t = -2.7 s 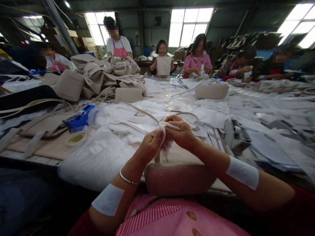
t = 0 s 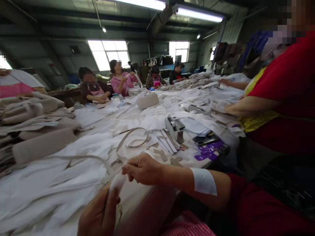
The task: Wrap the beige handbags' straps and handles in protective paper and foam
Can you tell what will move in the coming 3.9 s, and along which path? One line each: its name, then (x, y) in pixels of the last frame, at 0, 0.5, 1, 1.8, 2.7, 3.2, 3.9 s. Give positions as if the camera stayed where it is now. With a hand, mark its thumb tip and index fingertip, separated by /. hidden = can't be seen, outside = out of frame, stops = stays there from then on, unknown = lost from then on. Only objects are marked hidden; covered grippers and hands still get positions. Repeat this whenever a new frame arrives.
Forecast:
beige handbag with long straps: (145, 206) (145, 197) (144, 189) (127, 232) (128, 233) outside outside
small white foam wrap: (117, 184) (117, 182) (116, 180) (114, 192) (110, 194) (99, 208) (93, 213)

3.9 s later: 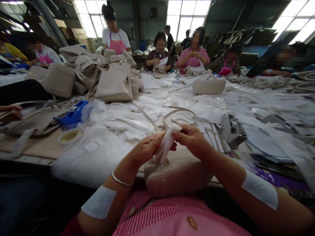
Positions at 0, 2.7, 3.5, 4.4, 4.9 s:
beige handbag with long straps: (178, 170) (181, 155) (183, 165) stops
small white foam wrap: (166, 143) (164, 133) (175, 142) (172, 136) (170, 133)
left hand: (165, 137)/(174, 139) (166, 143)/(165, 146) (167, 150)/(170, 151) (165, 144)/(166, 146) (165, 141)/(167, 140)
right hand: (171, 132)/(174, 137) (244, 135)/(242, 137) (171, 141)/(176, 152) (170, 145)/(168, 149) (166, 141)/(170, 144)

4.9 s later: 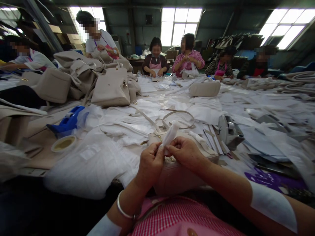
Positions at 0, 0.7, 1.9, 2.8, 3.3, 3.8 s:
beige handbag with long straps: (183, 170) (182, 169) (180, 157) (185, 146) (204, 166) (199, 174)
small white foam wrap: (169, 138) (164, 137) (154, 138) stops
left hand: (164, 147)/(166, 145) (161, 147)/(166, 154) (147, 119)/(144, 118) (139, 101)/(141, 100) (136, 110)/(126, 109) (191, 163)/(181, 160)
right hand: (166, 146)/(170, 149) (165, 153)/(167, 154) (197, 116)/(199, 123) (209, 80)/(204, 82) (238, 71)/(245, 74) outside/(304, 109)

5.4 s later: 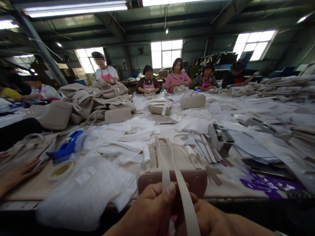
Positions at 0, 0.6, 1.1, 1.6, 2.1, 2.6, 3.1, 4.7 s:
beige handbag with long straps: (172, 169) (176, 164) (174, 160) (170, 159) (175, 172) (173, 178) (167, 173) hidden
left hand: (179, 186)/(192, 199) (181, 183)/(178, 185) (145, 190)/(155, 170) (155, 190)/(146, 174) (164, 190)/(168, 197) (158, 164)/(160, 170) (150, 168)/(158, 174) (119, 123)/(118, 124)

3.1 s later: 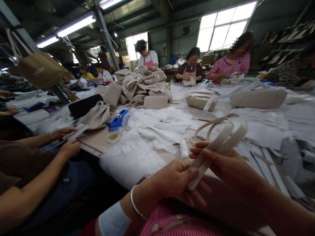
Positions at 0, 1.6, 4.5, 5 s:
beige handbag with long straps: (217, 180) hidden hidden (236, 190)
translucent white foam sheet: hidden hidden (247, 138) outside
left hand: (202, 169)/(208, 179) (159, 109)/(158, 110) (150, 125)/(149, 121) (127, 124)/(132, 129)

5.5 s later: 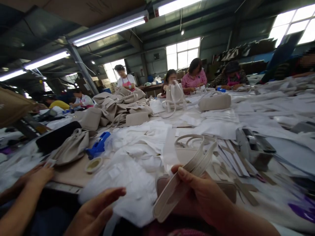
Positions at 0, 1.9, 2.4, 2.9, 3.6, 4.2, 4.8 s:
beige handbag with long straps: (194, 177) (182, 167) hidden hidden (197, 165) (207, 184) (205, 188)
translucent white foam sheet: (170, 151) (197, 172) hidden hidden (185, 182) (174, 188) (171, 189)
left hand: (119, 200)/(128, 183) (195, 181)/(196, 185) (107, 157)/(103, 156) (105, 157)/(99, 160) (192, 169)/(197, 164) (183, 168)/(181, 172) (177, 172)/(175, 172)
right hand: (180, 167)/(176, 167) (184, 191)/(183, 177) unknown

